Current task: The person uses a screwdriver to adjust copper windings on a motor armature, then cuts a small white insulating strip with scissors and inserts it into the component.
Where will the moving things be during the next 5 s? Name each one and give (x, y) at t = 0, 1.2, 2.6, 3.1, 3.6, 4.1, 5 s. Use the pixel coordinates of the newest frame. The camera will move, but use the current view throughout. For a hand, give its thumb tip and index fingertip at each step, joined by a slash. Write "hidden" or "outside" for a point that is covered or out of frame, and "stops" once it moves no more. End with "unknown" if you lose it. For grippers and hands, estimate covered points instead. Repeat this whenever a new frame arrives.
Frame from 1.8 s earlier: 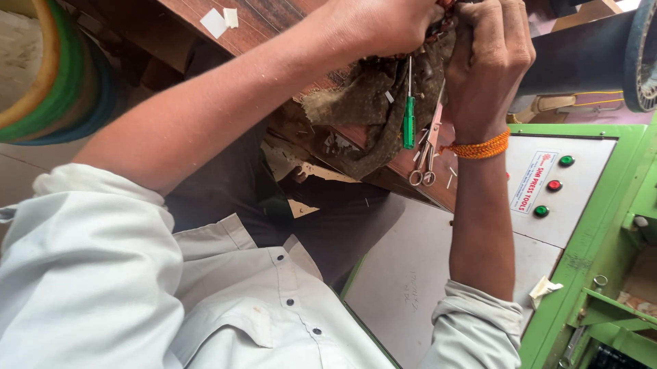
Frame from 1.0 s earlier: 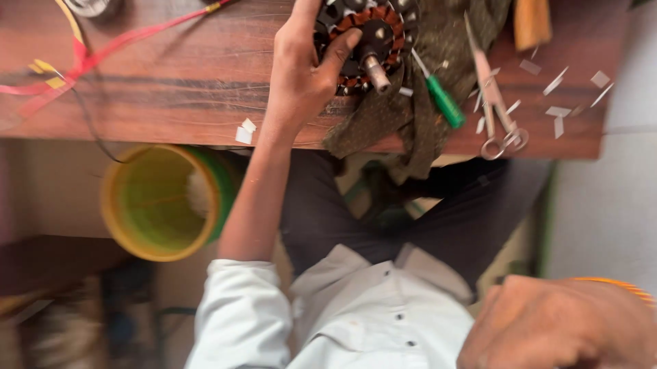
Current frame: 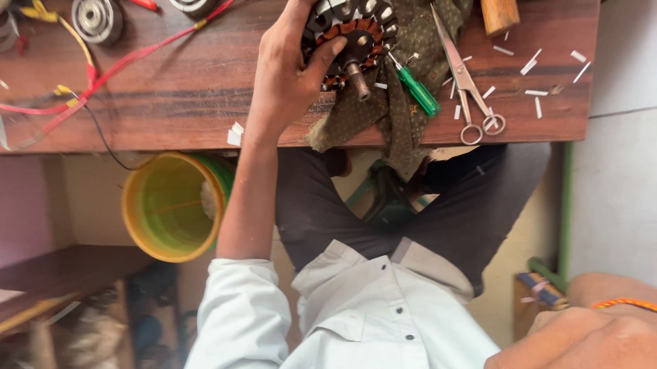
round motor armature with copper windings: (348, 39) outside outside outside outside outside (347, 66)
left hand: (341, 37)/outside outside outside outside unknown

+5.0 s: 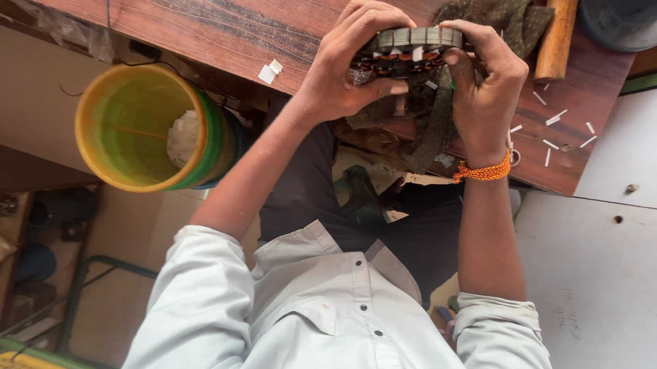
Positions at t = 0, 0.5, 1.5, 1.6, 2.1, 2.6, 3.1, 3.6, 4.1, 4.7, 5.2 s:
round motor armature with copper windings: (409, 52) (397, 49) (393, 54) (392, 57) (388, 53) (393, 52) (397, 102) (398, 91) (402, 22) (449, 65) (416, 63)
left hand: (407, 83)/(405, 28) (390, 72)/(386, 33) (378, 65)/(375, 33) (378, 65)/(375, 38) (382, 63)/(377, 24) (389, 70)/(387, 23) (385, 118)/(391, 75) (378, 141)/(388, 91) (392, 42)/(378, 10) (418, 75)/(411, 50) (358, 135)/(355, 86)
right hand: (437, 47)/(447, 23) (419, 54)/(427, 32) (412, 55)/(420, 34) (410, 54)/(419, 33) (412, 43)/(417, 20) (421, 47)/(423, 23) (410, 111)/(430, 82) (418, 119)/(430, 96) (441, 121)/(471, 68) (481, 81)/(507, 61) (470, 64)/(459, 48)

